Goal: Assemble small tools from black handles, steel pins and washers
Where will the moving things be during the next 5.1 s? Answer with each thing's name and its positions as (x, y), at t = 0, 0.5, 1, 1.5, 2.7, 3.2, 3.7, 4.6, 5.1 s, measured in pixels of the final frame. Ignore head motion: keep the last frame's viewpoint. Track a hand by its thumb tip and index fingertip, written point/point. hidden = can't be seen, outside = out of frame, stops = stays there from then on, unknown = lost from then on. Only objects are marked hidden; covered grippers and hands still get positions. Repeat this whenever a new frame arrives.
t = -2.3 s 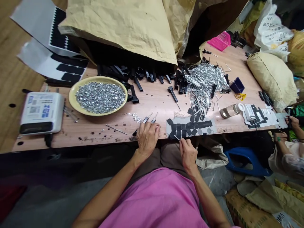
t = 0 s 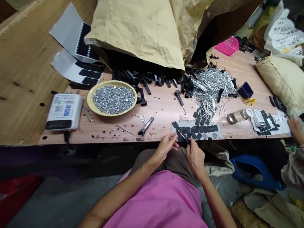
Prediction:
black handle with steel pin: (186, 139) (186, 140) (190, 138) (187, 143) (186, 144) (186, 146) (188, 144) hidden hidden
black handle with steel pin: (147, 125) (147, 125) (147, 125) (147, 125) (150, 122) (150, 121) (162, 126) (173, 141) (189, 147)
left hand: (179, 135)/(178, 135) (174, 135)/(176, 133) (171, 134)/(174, 131) (170, 134)/(173, 130) (151, 124)/(149, 119) (148, 123)/(149, 119) (159, 127)/(161, 124) (177, 137)/(178, 135) (184, 153)/(185, 144)
right hand: (188, 145)/(187, 140) (190, 149)/(185, 140) (192, 140)/(191, 141) (187, 146)/(187, 147) (184, 147)/(183, 147) (189, 148)/(186, 147) (188, 147)/(187, 147) (213, 153)/(213, 153) (188, 150)/(188, 143)

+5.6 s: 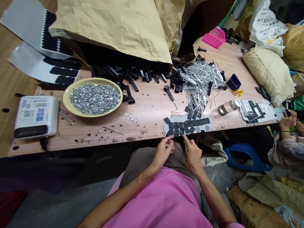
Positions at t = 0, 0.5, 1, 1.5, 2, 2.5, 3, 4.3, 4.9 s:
black handle with steel pin: (169, 94) (169, 94) (169, 94) (169, 94) (169, 94) (169, 94) (169, 94) (160, 124) (125, 147)
left hand: (173, 142)/(174, 136) (169, 139)/(170, 133) (167, 137)/(168, 131) (165, 136)/(166, 130) (167, 137)/(167, 130) (168, 137)/(168, 130) (168, 136)/(167, 130) (157, 128)/(162, 128) (133, 126)/(137, 126)
right hand: (186, 143)/(184, 136) (189, 136)/(189, 137) (184, 140)/(183, 140) (185, 140)/(183, 140) (179, 144)/(178, 142) (182, 141)/(181, 141) (187, 142)/(186, 139) (159, 114)/(158, 122) (143, 116)/(141, 119)

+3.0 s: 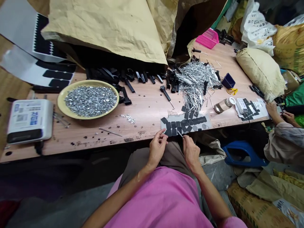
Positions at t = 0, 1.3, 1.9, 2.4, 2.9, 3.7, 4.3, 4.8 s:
black handle with steel pin: (166, 94) (156, 122) (121, 147) (123, 135) (127, 133) (127, 135) (132, 128) (132, 126)
left hand: (166, 135)/(165, 129) (154, 127)/(159, 127) (130, 126)/(134, 126) (136, 123)/(144, 122) (140, 123)/(147, 121) (144, 124)/(152, 124) (146, 121)/(152, 122) (147, 121)/(153, 122)
right hand: (185, 140)/(184, 138) (157, 113)/(155, 121) (140, 117)/(138, 119) (139, 118)/(145, 116) (144, 120)/(146, 119) (145, 120)/(143, 122) (145, 117)/(147, 122) (146, 117)/(148, 119)

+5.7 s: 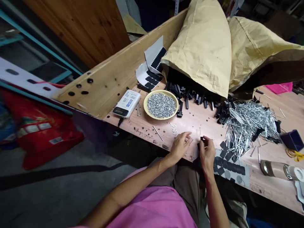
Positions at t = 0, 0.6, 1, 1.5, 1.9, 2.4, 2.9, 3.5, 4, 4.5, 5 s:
black handle with steel pin: (201, 144) (207, 141) (207, 140) (215, 174) (209, 177) (214, 177) (218, 178) (209, 180) (220, 180) (216, 175) (209, 172)
black plastic handle: (180, 110) (185, 111) (189, 121) stops
left hand: (191, 139)/(191, 134) (176, 127)/(179, 127) (182, 135)/(185, 135) (195, 153)/(197, 153) (190, 149)/(192, 150) (189, 148)/(192, 149) stops
right hand: (201, 141)/(202, 138) (182, 116)/(182, 112) (205, 140)/(206, 142) (212, 176)/(209, 172) (206, 179)/(203, 179) (207, 180)/(204, 180) (207, 180)/(204, 181) (205, 181)/(204, 175) (216, 179)/(213, 176) (215, 173)/(213, 174) (211, 176)/(206, 169)

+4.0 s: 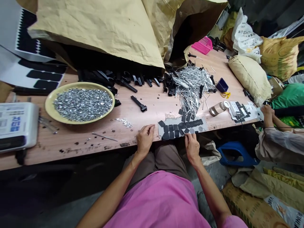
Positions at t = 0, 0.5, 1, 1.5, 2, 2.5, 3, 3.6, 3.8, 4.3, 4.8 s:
black handle with steel pin: (186, 134) (182, 133) (175, 134) (181, 130) (175, 136) (202, 153) hidden hidden hidden hidden hidden
bunch of black handles: hidden hidden hidden hidden hidden hidden hidden (168, 109) (158, 107) (164, 107) (147, 101)
left hand: (152, 127)/(155, 126) (152, 127)/(155, 126) (152, 127)/(154, 126) (152, 127)/(155, 126) (152, 127)/(155, 126) (153, 128)/(156, 127) (139, 104)/(145, 101) (160, 111)/(167, 104) (158, 112)/(160, 106) (166, 110)/(165, 102) (156, 100)/(155, 104)
right hand: (186, 136)/(184, 135) (183, 133)/(183, 134) (181, 137)/(176, 134) (181, 132)/(181, 133) (177, 139)/(175, 140) (201, 149)/(202, 148) (173, 92)/(172, 94) (166, 112)/(165, 105) (165, 97)/(166, 97) (169, 106)/(166, 105) (179, 79)/(180, 78)

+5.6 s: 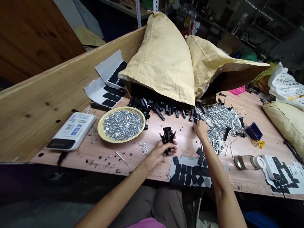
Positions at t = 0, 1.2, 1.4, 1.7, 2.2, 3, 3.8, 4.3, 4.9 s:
bunch of black handles: (168, 137) (171, 143) (174, 144) (174, 145) (167, 146) (178, 150) (178, 145) (183, 149) (181, 144)
steel pin: hidden (201, 136) (192, 143) (187, 142) (178, 148) hidden hidden hidden hidden
left hand: (176, 144)/(175, 140) (182, 152)/(178, 148) (184, 152)/(180, 145) (184, 152)/(181, 144) (174, 145)/(174, 138) (181, 155)/(181, 149) (186, 153)/(184, 144) (189, 158)/(189, 150) (189, 152)/(185, 147)
right hand: (196, 125)/(197, 125) (199, 135)/(199, 129) (196, 138)/(194, 137) (187, 143)/(185, 143) (182, 147)/(180, 147) (185, 144)/(184, 139) (206, 149)/(204, 148) (200, 146)/(207, 130) (208, 140)/(205, 139)

